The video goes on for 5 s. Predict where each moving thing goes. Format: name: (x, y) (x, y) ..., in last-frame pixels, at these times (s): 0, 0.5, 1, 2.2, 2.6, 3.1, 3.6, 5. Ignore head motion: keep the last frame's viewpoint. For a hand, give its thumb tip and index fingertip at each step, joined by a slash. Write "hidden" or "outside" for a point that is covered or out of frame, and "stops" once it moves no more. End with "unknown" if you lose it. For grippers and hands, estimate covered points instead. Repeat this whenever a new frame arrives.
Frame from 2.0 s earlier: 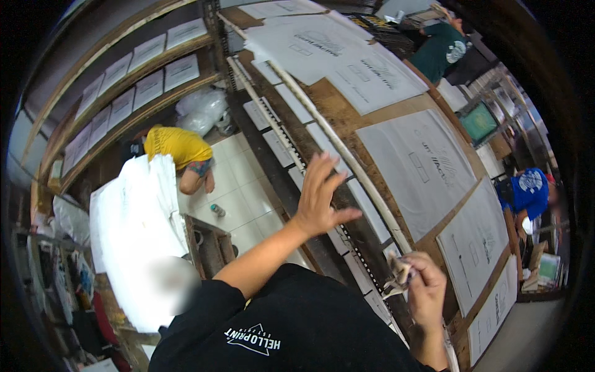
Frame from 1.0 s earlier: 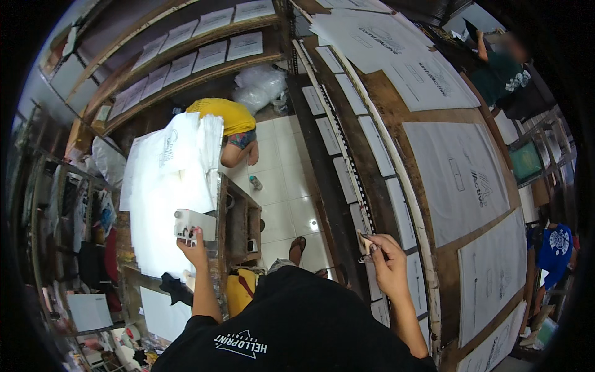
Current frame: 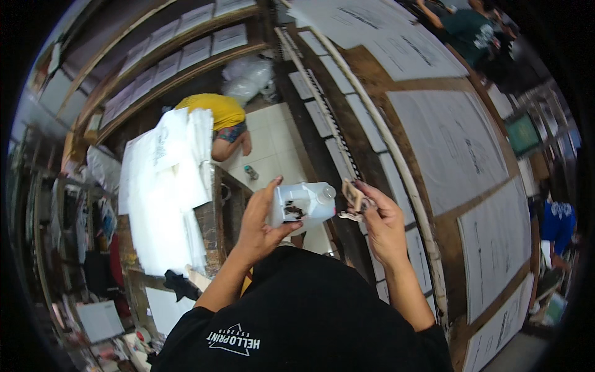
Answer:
stained beige rag: (352, 198) (357, 206) (349, 212) (291, 205) (326, 225) (341, 238) (451, 213) (438, 195)
white plastic solvent bottle: (303, 204) (321, 207) (315, 212) (272, 223) (217, 217) (191, 221) (185, 210) (185, 210)
left hand: (300, 227)/(278, 178) (313, 231)/(314, 172) (315, 231)/(320, 177) (279, 238)/(258, 214) (226, 222)/(205, 221) (191, 221)/(173, 230) (322, 224)/(313, 173) (398, 159)/(394, 107)
right hand: (363, 208)/(356, 187) (363, 214)/(357, 195) (355, 217)/(351, 203) (311, 223)/(293, 210) (336, 225)/(329, 216) (355, 244)/(346, 231) (460, 226)/(456, 204) (445, 201)/(438, 191)

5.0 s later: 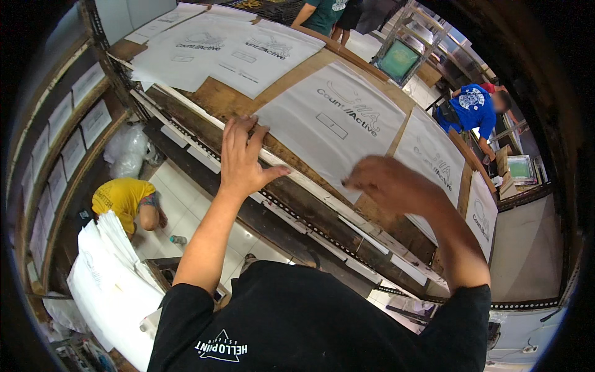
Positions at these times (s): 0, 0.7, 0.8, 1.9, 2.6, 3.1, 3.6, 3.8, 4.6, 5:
stained beige rag: (348, 183) (316, 156) (334, 173) (288, 115) (327, 151) (319, 163) (277, 111) (266, 117) (349, 192) (262, 113)
left hand: (293, 172)/(265, 126) (296, 172)/(267, 129) (295, 172)/(266, 129) (296, 174)/(264, 128) (306, 162)/(301, 146) (299, 159)/(302, 150) (282, 166)/(255, 142) (285, 167)/(254, 135) stops
right hand: (358, 184)/(346, 179) (332, 166)/(317, 160) (350, 184)/(335, 178) (290, 104)/(283, 101) (341, 152)/(329, 134) (330, 162)/(320, 148) (284, 115)/(273, 105) (273, 116)/(264, 109) (356, 192)/(347, 187) (270, 114)/(263, 110)

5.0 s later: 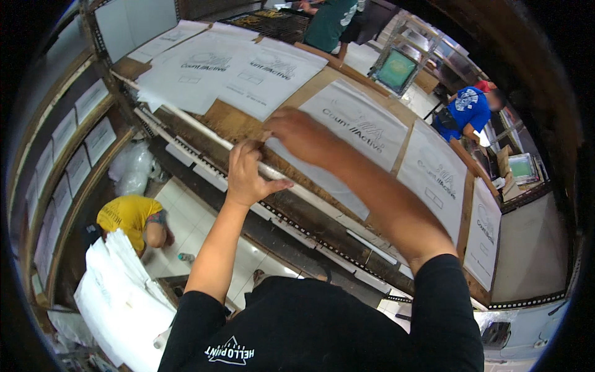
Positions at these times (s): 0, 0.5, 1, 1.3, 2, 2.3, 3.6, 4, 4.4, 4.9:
stained beige rag: (267, 135) (336, 194) (293, 140) (269, 140) (363, 200) (357, 212) (334, 170) (270, 145) (351, 208) (295, 140)
right hand: (276, 136)/(268, 133) (349, 202)/(336, 194) (305, 143)/(294, 139) (280, 137)/(273, 133) (370, 201)/(361, 198) (366, 207)/(356, 203) (344, 173)/(337, 171) (280, 146)/(277, 143) (364, 212)/(354, 206) (303, 140)/(299, 139)

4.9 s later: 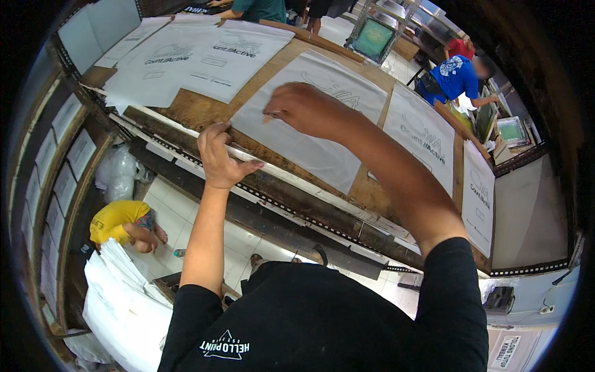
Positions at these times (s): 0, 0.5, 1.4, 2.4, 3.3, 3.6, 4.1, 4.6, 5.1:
stained beige rag: (268, 117) (290, 134) (374, 229) (379, 234) (378, 235) (380, 234) (380, 235) (378, 234) (385, 227)
white Count//Active printed bag: (316, 116) (316, 116) (316, 116) (301, 112) (255, 103) (238, 114) (224, 123) (219, 118) (177, 62)
left hand: (266, 164)/(229, 135) (265, 164)/(227, 135) (244, 159)/(220, 133) (225, 126)/(213, 108) (166, 89)/(171, 87) (149, 109)/(161, 105) (133, 119)/(145, 113) (131, 75)/(147, 71) (127, 24)/(136, 27)
right hand: (276, 116)/(272, 115) (301, 131)/(294, 132) (385, 235)/(380, 222) (385, 237)/(383, 225) (385, 238)/(382, 227) (385, 238)/(382, 227) (385, 238)/(384, 228) (386, 239)/(384, 228) (388, 231)/(389, 220)

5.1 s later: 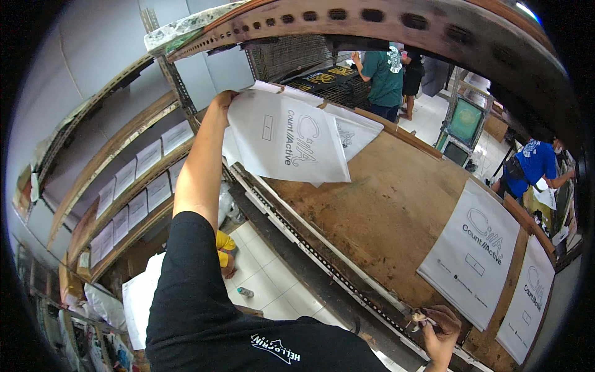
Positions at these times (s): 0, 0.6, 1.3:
stained beige rag: (419, 319) (434, 319) (424, 317)
white Count//Active printed bag: (283, 137) (263, 140) (267, 143)
left hand: (241, 93)/(249, 97) (208, 135)/(227, 136) (225, 161)/(237, 164)
right hand: (420, 323)/(426, 314) (432, 320)/(436, 312) (426, 320)/(430, 309)

